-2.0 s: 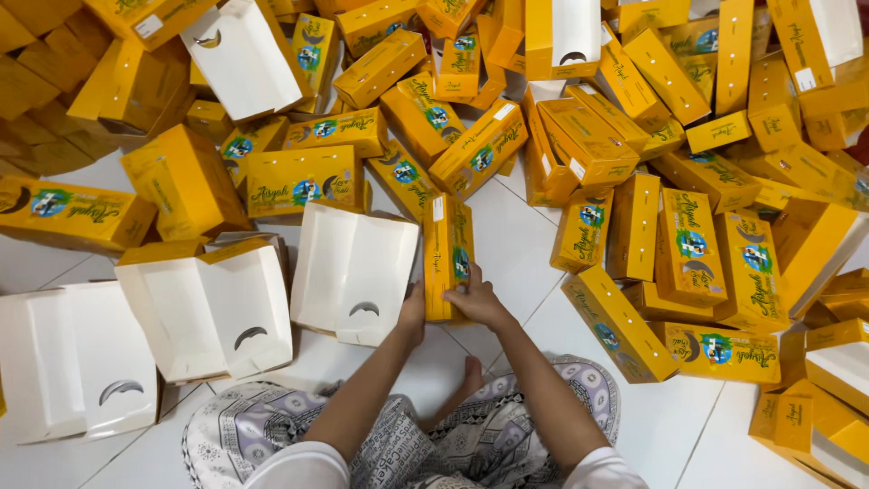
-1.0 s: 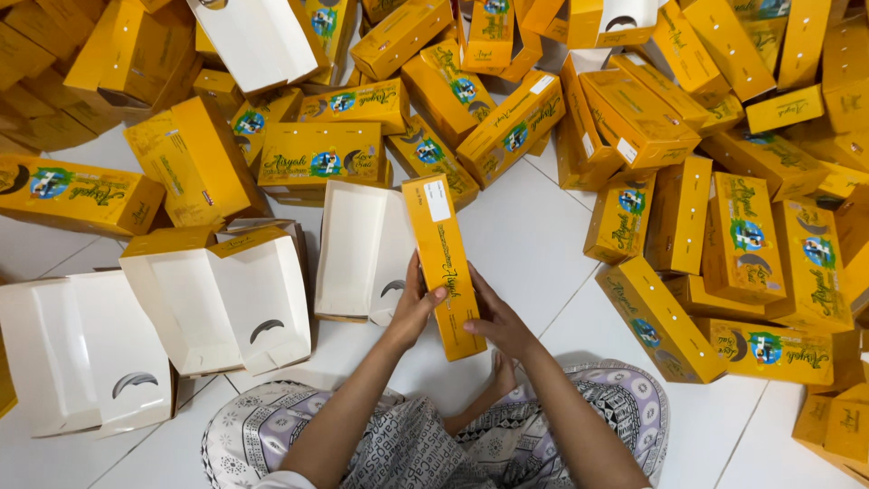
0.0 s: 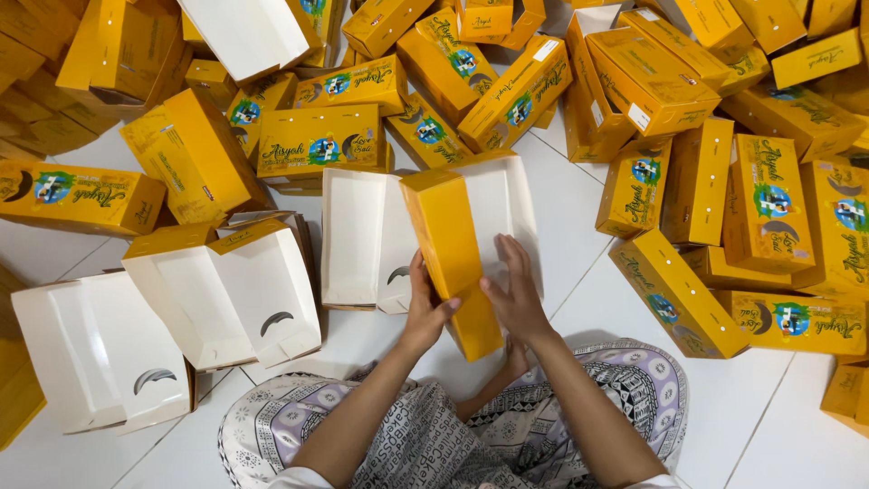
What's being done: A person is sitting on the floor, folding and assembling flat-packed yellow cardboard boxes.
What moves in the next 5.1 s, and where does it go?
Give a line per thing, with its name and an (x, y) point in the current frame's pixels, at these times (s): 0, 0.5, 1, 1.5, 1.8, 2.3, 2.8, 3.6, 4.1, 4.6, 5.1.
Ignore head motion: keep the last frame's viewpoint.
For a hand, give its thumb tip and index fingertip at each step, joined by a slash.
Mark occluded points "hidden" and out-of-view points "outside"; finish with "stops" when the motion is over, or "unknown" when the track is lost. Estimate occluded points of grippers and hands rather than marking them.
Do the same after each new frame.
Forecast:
yellow cardboard box: (468, 251) (474, 273) (505, 311) (463, 269) (482, 238) (478, 255) (463, 250) (459, 237) (445, 286) stops
yellow cardboard box: (429, 133) (429, 133) (429, 133) (429, 133) (429, 133) (429, 133) (429, 133) (450, 127) (427, 247) (439, 293) (488, 317)
left hand: (466, 307)/(427, 252) (443, 289)/(473, 289) (488, 319)/(486, 279) (425, 286)/(455, 295) (426, 274)/(451, 265) (440, 265)/(422, 264) (446, 299)/(413, 269) (456, 279)/(460, 271) (405, 269)/(414, 245) (386, 281)/(397, 270) (419, 322)/(423, 277)
right hand: (486, 283)/(503, 244) (501, 279)/(496, 266) (536, 261)/(536, 263) (471, 307)/(477, 285) (494, 294)/(508, 269) (481, 315)/(483, 286) (468, 229)/(471, 227) (466, 184)/(488, 167) (491, 294)/(509, 262) (505, 335)/(545, 286) (501, 328)/(493, 315)

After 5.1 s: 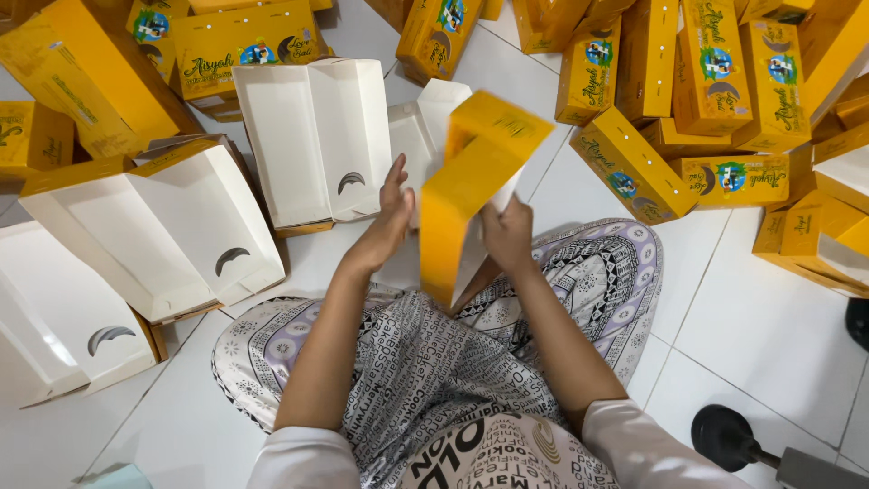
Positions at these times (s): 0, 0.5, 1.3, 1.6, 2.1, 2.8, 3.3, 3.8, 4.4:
yellow cardboard box: (424, 129) (424, 129) (445, 178) hidden hidden hidden hidden hidden hidden
yellow cardboard box: (475, 190) (426, 179) (473, 90) (474, 130) (464, 152) (511, 128) stops
yellow cardboard box: (633, 167) (633, 167) (633, 167) (633, 167) (633, 167) (609, 145) (472, 87) (415, 162) (430, 197)
left hand: (409, 197)/(402, 164) (414, 153)/(380, 161) (426, 231)/(410, 219) (425, 214)/(413, 224) (439, 228)/(403, 223) (638, 164)/(593, 147) (546, 152)/(495, 81) (433, 191)/(391, 154) (433, 203)/(406, 172)
right hand: (486, 209)/(477, 198) (480, 234)/(485, 161) (447, 163)/(431, 147) (432, 208)/(445, 216) (460, 249)/(451, 239) (646, 166)/(672, 133) (529, 119)/(555, 71) (492, 143)/(475, 127) (463, 158)/(451, 152)

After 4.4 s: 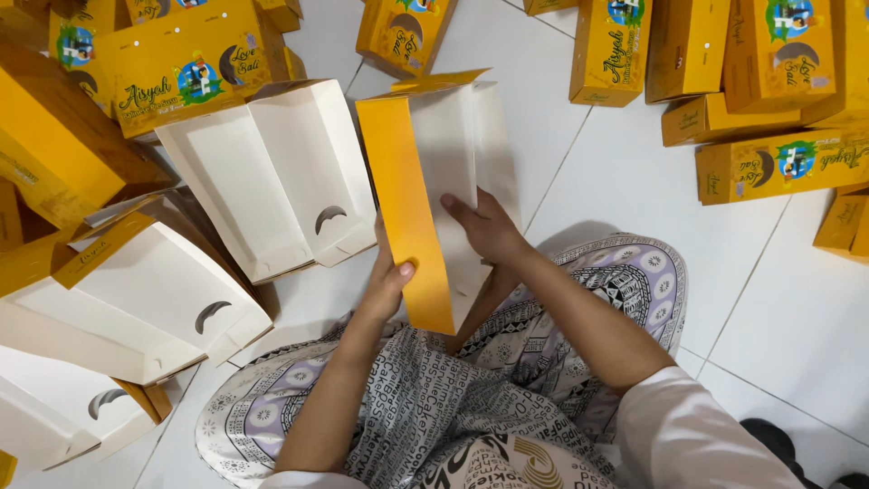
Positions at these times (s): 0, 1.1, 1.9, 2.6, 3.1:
yellow cardboard box: (496, 149) (419, 209) hidden hidden hidden
yellow cardboard box: (428, 201) (474, 76) (460, 121) (444, 150) (444, 150)
left hand: (413, 269)/(386, 209) (405, 252)/(391, 245) (407, 247)/(393, 251) (489, 226)/(469, 192) outside
right hand: (448, 200)/(435, 187) (424, 182)/(414, 167) (422, 241)/(430, 236) (556, 62)/(555, 44) outside

